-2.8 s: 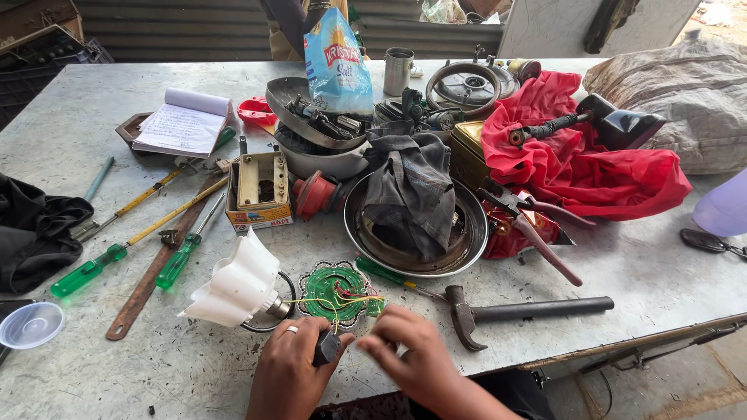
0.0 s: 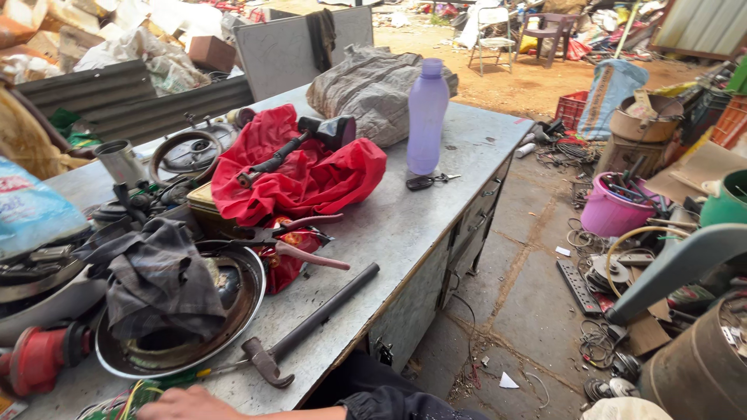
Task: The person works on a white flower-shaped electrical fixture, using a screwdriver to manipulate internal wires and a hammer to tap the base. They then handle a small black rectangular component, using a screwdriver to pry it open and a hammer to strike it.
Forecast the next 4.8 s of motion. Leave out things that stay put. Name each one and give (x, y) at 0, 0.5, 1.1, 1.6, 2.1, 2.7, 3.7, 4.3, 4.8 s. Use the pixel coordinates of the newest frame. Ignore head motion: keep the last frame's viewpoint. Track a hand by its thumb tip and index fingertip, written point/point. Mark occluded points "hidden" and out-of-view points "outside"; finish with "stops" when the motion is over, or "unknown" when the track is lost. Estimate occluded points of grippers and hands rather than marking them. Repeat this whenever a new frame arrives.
green-handled screwdriver with short yellow sleeve: (181, 377) (181, 377) (181, 377) (181, 377) (192, 384) (215, 370) outside outside outside

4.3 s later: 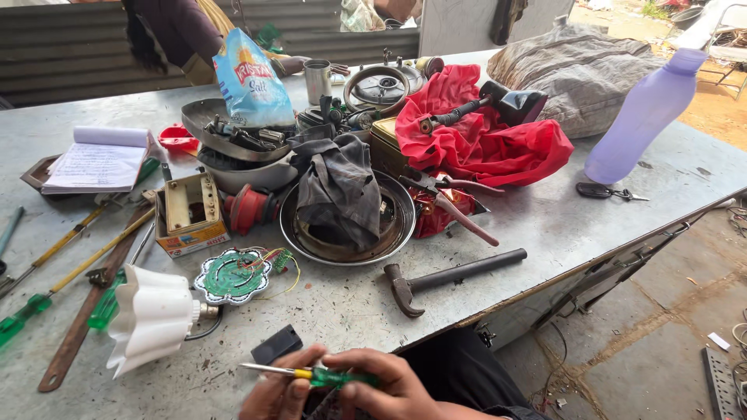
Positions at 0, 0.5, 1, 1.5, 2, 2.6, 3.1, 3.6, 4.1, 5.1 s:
small black rectangular battery: (277, 346) (277, 346) (277, 346) (277, 346) (277, 346) (277, 346) (277, 346) (272, 376) (291, 373) (310, 417)
green-handled screwdriver with short yellow sleeve: (317, 376) (359, 380) (363, 390) (347, 410) (344, 402) (341, 419) (364, 382) (369, 377) (366, 393) (354, 417)
left hand: (305, 378)/(311, 352) (231, 400)/(236, 380) outside/(318, 409) outside/(328, 387) (313, 411)/(316, 398) (321, 403)/(316, 383) (294, 371)/(247, 336) (292, 375)/(265, 346) (294, 387)/(292, 346) (339, 406)/(320, 396)
right hand: (353, 390)/(331, 367) (362, 400)/(350, 372) (391, 394)/(378, 372) outside/(362, 396) (373, 419)/(361, 389) outside/(349, 416) (381, 395)/(364, 376) (377, 398)/(358, 368) (372, 419)/(352, 377) outside/(368, 419)

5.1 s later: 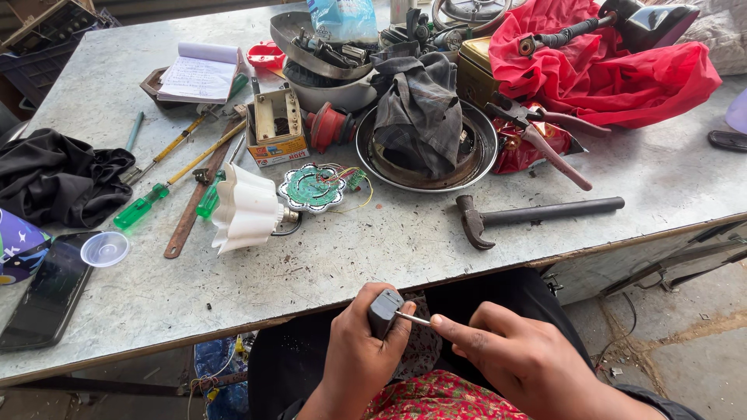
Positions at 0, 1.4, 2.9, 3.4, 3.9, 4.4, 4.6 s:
small black rectangular battery: (384, 313) (405, 316) (442, 325) (432, 319) (450, 293) (424, 256) (421, 268)
green-handled screwdriver with short yellow sleeve: (423, 322) (464, 312) (476, 306) (452, 317) (479, 278) (456, 261) (453, 263)
left hand: (411, 309)/(394, 298) (413, 323)/(413, 293) (445, 334)/(453, 321) (412, 297)/(446, 319) (395, 302)/(424, 290) (382, 295)/(377, 265) (393, 302)/(378, 259)
right hand: (469, 356)/(438, 323) (452, 336)/(442, 296) (464, 331)/(453, 308) (451, 343)/(433, 289) (472, 289)/(458, 283) (443, 269)/(453, 247) (438, 277)/(447, 267)

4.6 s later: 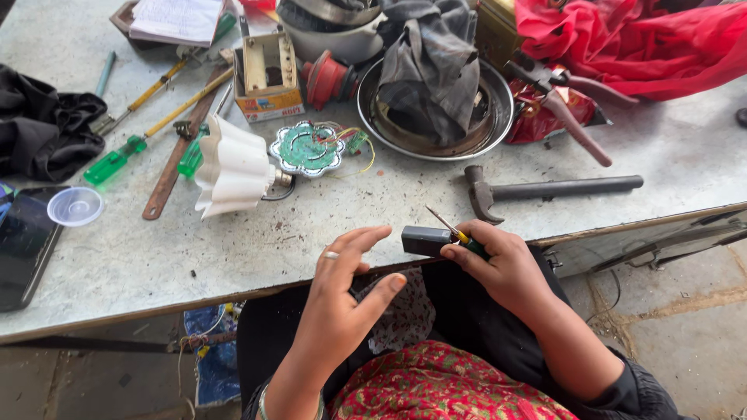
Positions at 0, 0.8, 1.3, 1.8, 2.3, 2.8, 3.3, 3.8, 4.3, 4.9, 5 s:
small black rectangular battery: (427, 241) (422, 308) (410, 259) (368, 252) (372, 248) stops
green-handled screwdriver with short yellow sleeve: (463, 238) (456, 294) (467, 288) (451, 288) (424, 253) (415, 240) (406, 231) (413, 227) (406, 220) (398, 225) (398, 224)
left hand: (400, 282)/(384, 234) (440, 330)/(439, 283) (428, 272)/(410, 225) (386, 261)/(364, 226) (387, 258)/(370, 222) (390, 257)/(369, 225) stops
right hand: (445, 253)/(456, 241) (449, 316)/(434, 276) (465, 315)/(451, 264) (457, 311)/(435, 270) (453, 286)/(430, 250) (449, 267)/(416, 237) (435, 241)/(411, 228) (424, 230)/(414, 231) (410, 218)/(409, 223) (403, 220)/(402, 221) (403, 222)/(404, 224)

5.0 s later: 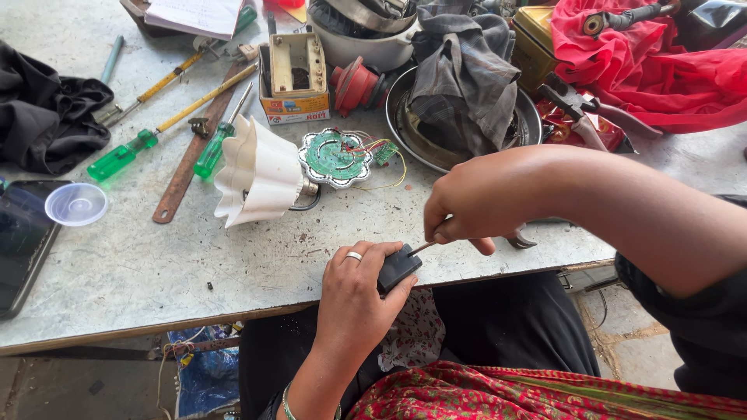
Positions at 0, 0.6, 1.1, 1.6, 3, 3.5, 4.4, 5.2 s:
small black rectangular battery: (398, 267) (415, 268) (403, 267) (406, 263) hidden (417, 254) (414, 254) (418, 269)
green-handled screwdriver with short yellow sleeve: (430, 244) (444, 207) (433, 254) (464, 206) (422, 222) (401, 217) (395, 215) (412, 218)
claw hammer with dark handle: (531, 231) (531, 231) (531, 231) (531, 231) (531, 231) (531, 231) (531, 231) (583, 218)
left hand: (412, 280)/(395, 247) (423, 255)/(417, 245) (410, 256)/(410, 238) (431, 272)/(407, 216) (428, 244)/(420, 206) (413, 235)/(414, 209) (412, 233)/(408, 208) (425, 237)/(423, 209)
right hand: (439, 243)/(434, 244) (418, 245)/(407, 199) (428, 249)/(422, 195) (440, 231)/(447, 187) (423, 255)/(411, 226) (416, 273)/(409, 232) (416, 272)/(412, 237) (547, 231)/(541, 203)

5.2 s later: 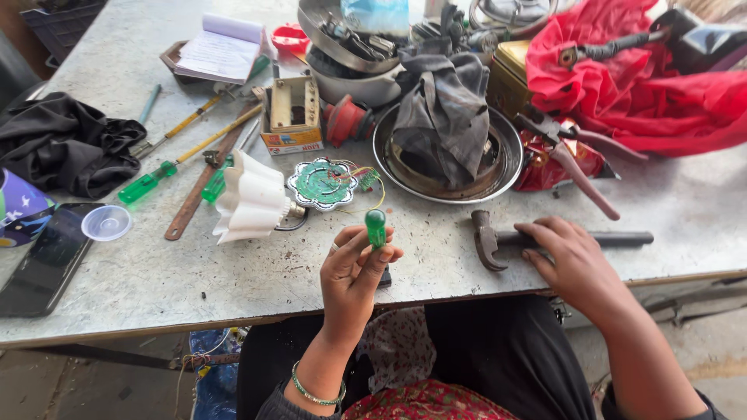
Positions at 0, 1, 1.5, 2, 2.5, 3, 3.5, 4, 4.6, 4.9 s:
green-handled screwdriver with short yellow sleeve: (377, 236) (383, 233) (390, 238) (389, 234) (394, 238) (344, 232) (372, 263) (376, 264) (379, 274) (376, 274)
claw hammer with dark handle: (556, 239) (530, 133) (504, 202) (580, 126) (536, 177) (546, 262) (506, 225) (501, 220) stops
left hand: (388, 253)/(388, 228) (393, 251)/(394, 228) (397, 258)/(400, 234) (397, 252)/(399, 231) (401, 256)/(403, 233) (346, 240)/(353, 221) (387, 278)/(373, 249) (386, 282)/(379, 251) (388, 290)/(384, 255) (387, 290)/(382, 249)
right hand: (524, 252)/(520, 225) (505, 184)/(490, 104) (485, 233)/(469, 163) (558, 176)/(548, 100) (517, 214)/(500, 128) (496, 260)/(480, 224) (461, 249)/(447, 231) (410, 278)/(410, 267) (404, 293)/(404, 256) (404, 296)/(406, 258)

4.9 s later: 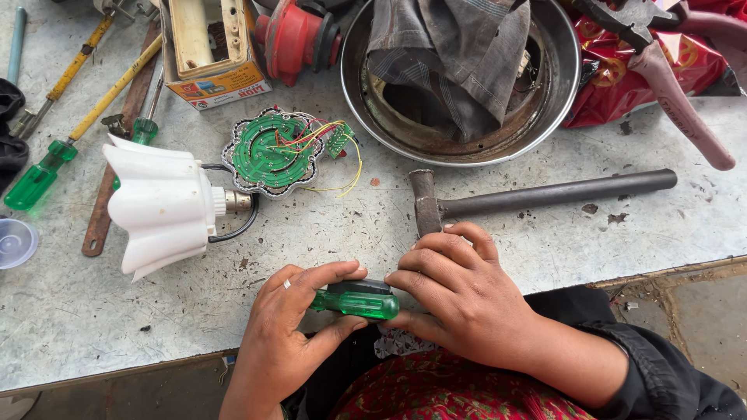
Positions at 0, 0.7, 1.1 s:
green-handled screwdriver with short yellow sleeve: (348, 303) (225, 291) (287, 298)
left hand: (367, 322)/(353, 265) (240, 304)/(221, 278) (304, 310)/(288, 281)

